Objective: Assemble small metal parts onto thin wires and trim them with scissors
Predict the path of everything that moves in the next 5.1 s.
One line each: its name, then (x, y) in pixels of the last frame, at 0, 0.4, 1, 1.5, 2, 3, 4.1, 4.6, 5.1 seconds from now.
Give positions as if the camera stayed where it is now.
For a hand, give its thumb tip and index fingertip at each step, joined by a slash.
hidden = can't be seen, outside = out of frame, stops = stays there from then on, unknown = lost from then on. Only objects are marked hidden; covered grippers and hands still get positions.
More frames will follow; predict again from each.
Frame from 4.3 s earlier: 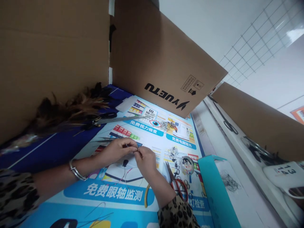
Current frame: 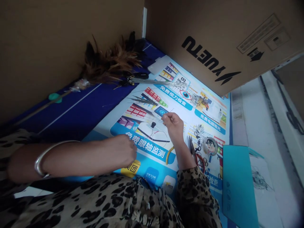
thin wire with small metal part: (161, 118) (162, 119) (149, 124) (150, 126) (151, 128) (151, 124) (150, 127) (150, 126) (146, 123)
left hand: (124, 155)/(124, 162) (131, 142)/(130, 146) (148, 122)/(146, 124) (148, 125)/(150, 125) (149, 127)/(150, 127) (149, 123)/(151, 125) (149, 126)/(148, 128) (149, 125)/(148, 127) unknown
right hand: (165, 115)/(163, 117) (164, 116)/(163, 118) (148, 128)/(147, 131) (149, 128)/(147, 129) (148, 129)/(148, 131) (153, 124)/(149, 122) (148, 129)/(148, 135) (150, 129)/(148, 132) (150, 124)/(146, 122)

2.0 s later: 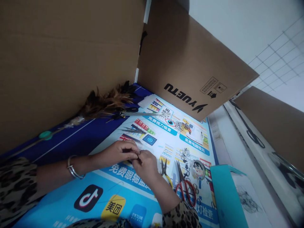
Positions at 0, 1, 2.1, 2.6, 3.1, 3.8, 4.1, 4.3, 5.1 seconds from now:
thin wire with small metal part: (138, 156) (138, 152) (137, 156) (138, 154) (134, 151) (133, 153) stops
right hand: (135, 158)/(135, 160) (141, 152)/(137, 150) (135, 157)/(135, 164) (138, 157)/(135, 161) (137, 152)/(134, 151) (136, 154)/(134, 154) (136, 154)/(133, 154) (136, 154)/(133, 154) (136, 154)/(134, 156)

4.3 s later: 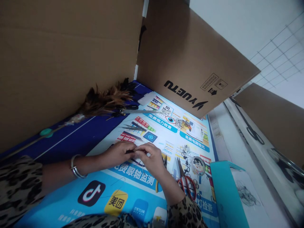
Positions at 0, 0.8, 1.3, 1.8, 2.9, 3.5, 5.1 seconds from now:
thin wire with small metal part: (134, 151) (135, 151) (136, 150) (135, 151) (131, 153) (137, 155) (139, 158)
right hand: (137, 151)/(134, 150) (137, 151)/(135, 152) (137, 151)/(136, 153) (136, 152)/(134, 153) (134, 153)/(132, 155) (137, 153)/(139, 154) (179, 172)/(179, 173)

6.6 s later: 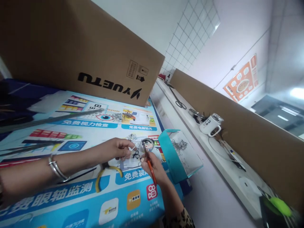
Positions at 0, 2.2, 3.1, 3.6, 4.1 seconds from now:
red-handled scissors: (149, 163) (134, 157) (133, 160) stops
thin wire with small metal part: (134, 149) (14, 191) hidden hidden hidden
left hand: (133, 153)/(136, 151) (3, 202)/(14, 196) outside outside outside
right hand: (142, 163)/(142, 158) (136, 159)/(135, 151) (135, 162)/(135, 153) stops

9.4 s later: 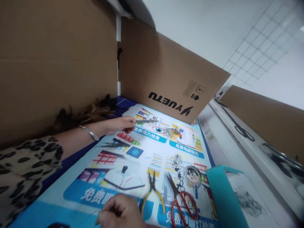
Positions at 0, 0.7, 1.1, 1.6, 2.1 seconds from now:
left hand: (137, 124)/(135, 127) (104, 197)/(105, 195) (105, 196)/(105, 199) (107, 196)/(102, 202) (108, 194)/(100, 201)

